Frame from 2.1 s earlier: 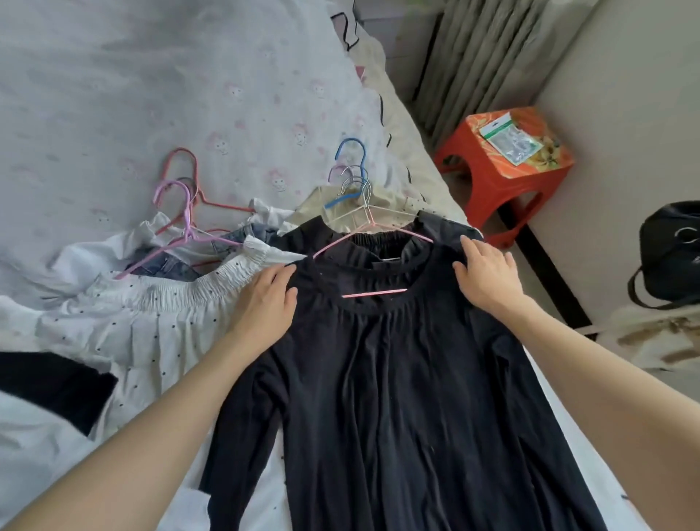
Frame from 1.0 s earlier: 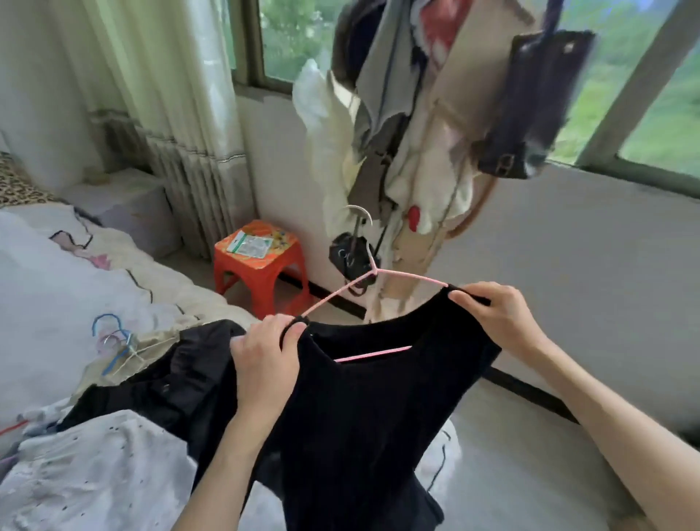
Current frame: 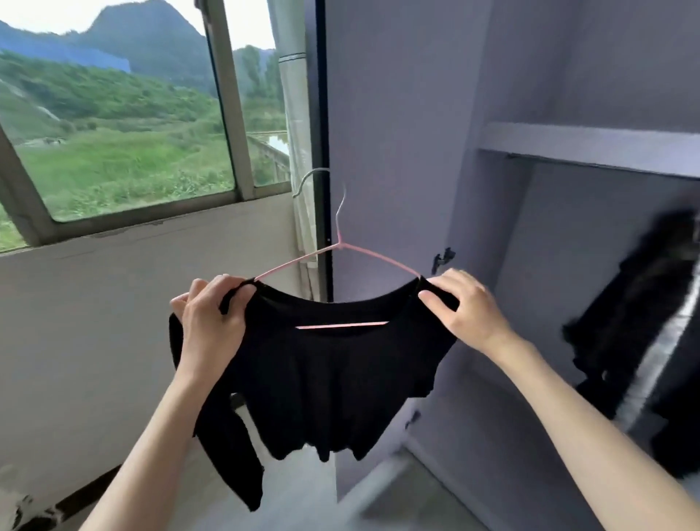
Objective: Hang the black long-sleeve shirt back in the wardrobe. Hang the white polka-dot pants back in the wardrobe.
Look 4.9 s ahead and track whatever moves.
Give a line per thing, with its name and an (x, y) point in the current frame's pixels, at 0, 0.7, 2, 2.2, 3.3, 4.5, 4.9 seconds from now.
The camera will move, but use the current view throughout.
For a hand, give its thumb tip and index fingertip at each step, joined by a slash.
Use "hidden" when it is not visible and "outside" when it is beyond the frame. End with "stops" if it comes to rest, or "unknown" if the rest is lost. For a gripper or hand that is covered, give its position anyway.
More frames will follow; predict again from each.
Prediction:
black long-sleeve shirt: (328, 383) (510, 495) (630, 304) (627, 307) (638, 344) stops
left hand: (245, 285)/(252, 287) (452, 349)/(457, 333) (666, 154)/(676, 129) (670, 152)/(678, 128) (619, 219)/(623, 195) outside unknown
right hand: (421, 290)/(421, 288) (634, 415)/(651, 458) (691, 236)/(679, 245) (684, 232)/(675, 239) (664, 289)/(684, 274) outside outside

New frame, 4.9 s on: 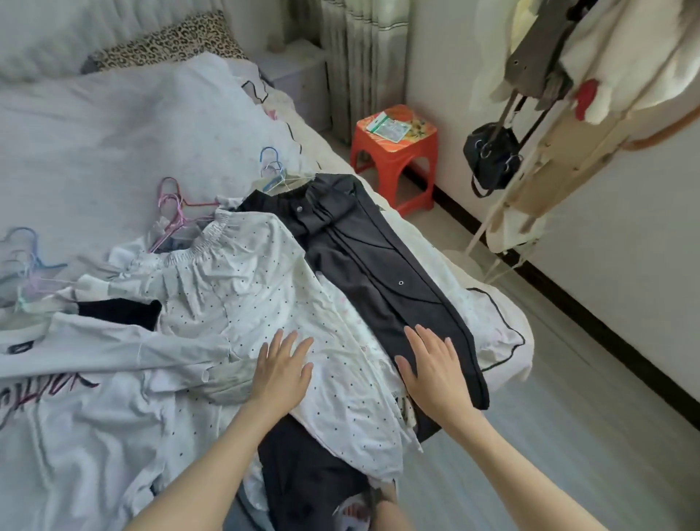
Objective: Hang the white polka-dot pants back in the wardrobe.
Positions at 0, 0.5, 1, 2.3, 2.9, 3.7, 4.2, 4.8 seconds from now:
white polka-dot pants: (279, 323) (279, 323) (279, 323) (305, 311) (471, 335) outside hidden hidden
left hand: (307, 355)/(309, 328) (257, 354)/(253, 338) (255, 351)/(240, 322) (217, 269)/(189, 232) (450, 168)/(439, 178) unknown
right hand: (398, 353)/(408, 323) (329, 304)/(331, 284) (244, 234)/(244, 216) (340, 226)/(357, 233) outside unknown

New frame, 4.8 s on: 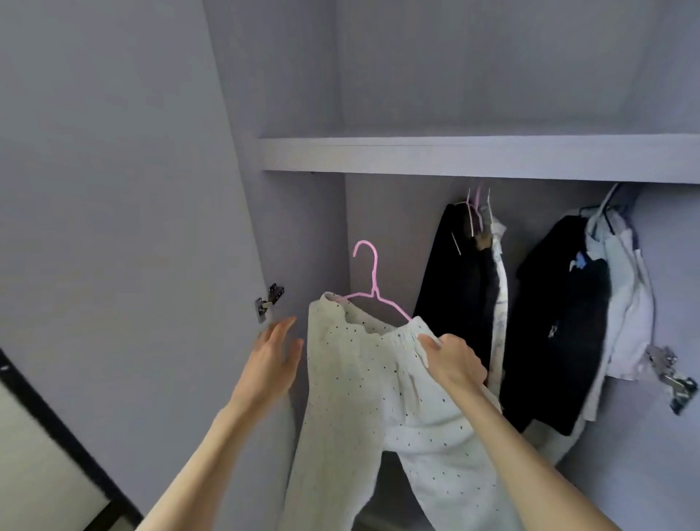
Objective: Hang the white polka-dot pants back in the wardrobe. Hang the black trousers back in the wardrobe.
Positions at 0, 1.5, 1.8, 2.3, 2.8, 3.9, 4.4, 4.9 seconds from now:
white polka-dot pants: (377, 422) (392, 320) (366, 303) (316, 296) (314, 302) stops
left hand: (296, 338)/(292, 314) (337, 157)/(329, 134) (325, 158)/(317, 136) (324, 160)/(317, 137) (317, 161)/(309, 138) unknown
right hand: (431, 334)/(442, 357) (387, 242)/(388, 243) (342, 247)/(358, 231) (295, 240)/(308, 231) (306, 247)/(312, 227) outside unknown

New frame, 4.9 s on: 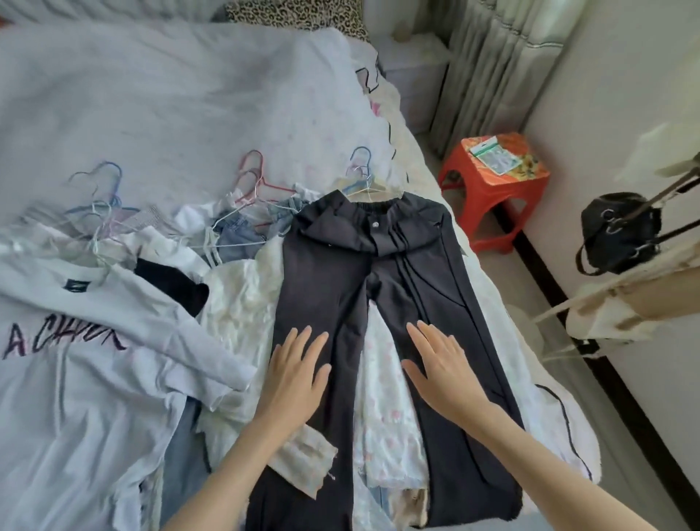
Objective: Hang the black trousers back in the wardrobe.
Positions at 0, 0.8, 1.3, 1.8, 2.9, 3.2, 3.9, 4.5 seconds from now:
black trousers: (377, 296) (376, 293) (374, 289) (426, 302) hidden hidden hidden hidden
left hand: (327, 358)/(321, 327) (325, 206)/(317, 196) (338, 201)/(333, 196) (436, 169)/(422, 168) unknown
right hand: (404, 354)/(411, 315) (409, 200)/(421, 187) (422, 213)/(435, 216) (567, 242)/(589, 254) unknown

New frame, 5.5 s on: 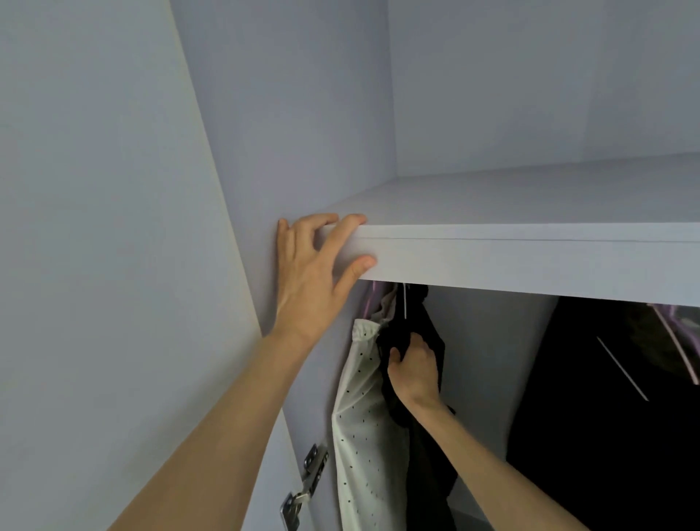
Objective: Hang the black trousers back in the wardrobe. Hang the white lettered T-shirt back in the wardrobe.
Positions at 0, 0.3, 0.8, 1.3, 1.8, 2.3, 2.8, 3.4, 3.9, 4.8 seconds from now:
black trousers: (427, 454) (418, 458) (399, 444) (406, 419) stops
left hand: (373, 247)/(361, 216) (372, 247)/(360, 215) (369, 246)/(359, 216) (332, 390)/(326, 335) outside unknown
right hand: (397, 346)/(408, 333) (376, 367)/(385, 330) (337, 364)/(362, 329) (374, 430)/(378, 380) outside unknown

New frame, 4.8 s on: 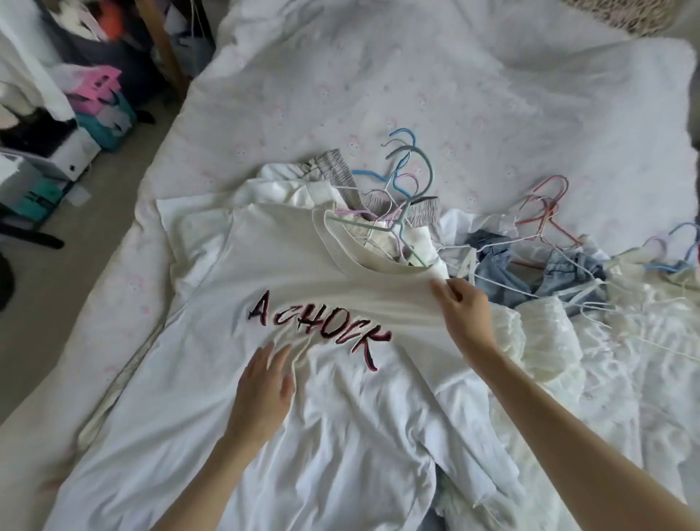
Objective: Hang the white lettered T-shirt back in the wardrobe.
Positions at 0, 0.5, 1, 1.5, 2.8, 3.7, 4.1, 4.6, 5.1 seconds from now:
white lettered T-shirt: (295, 394) outside hidden hidden hidden hidden hidden hidden hidden
left hand: (289, 369)/(292, 342) outside/(666, 367) unknown
right hand: (435, 281)/(447, 304) outside unknown

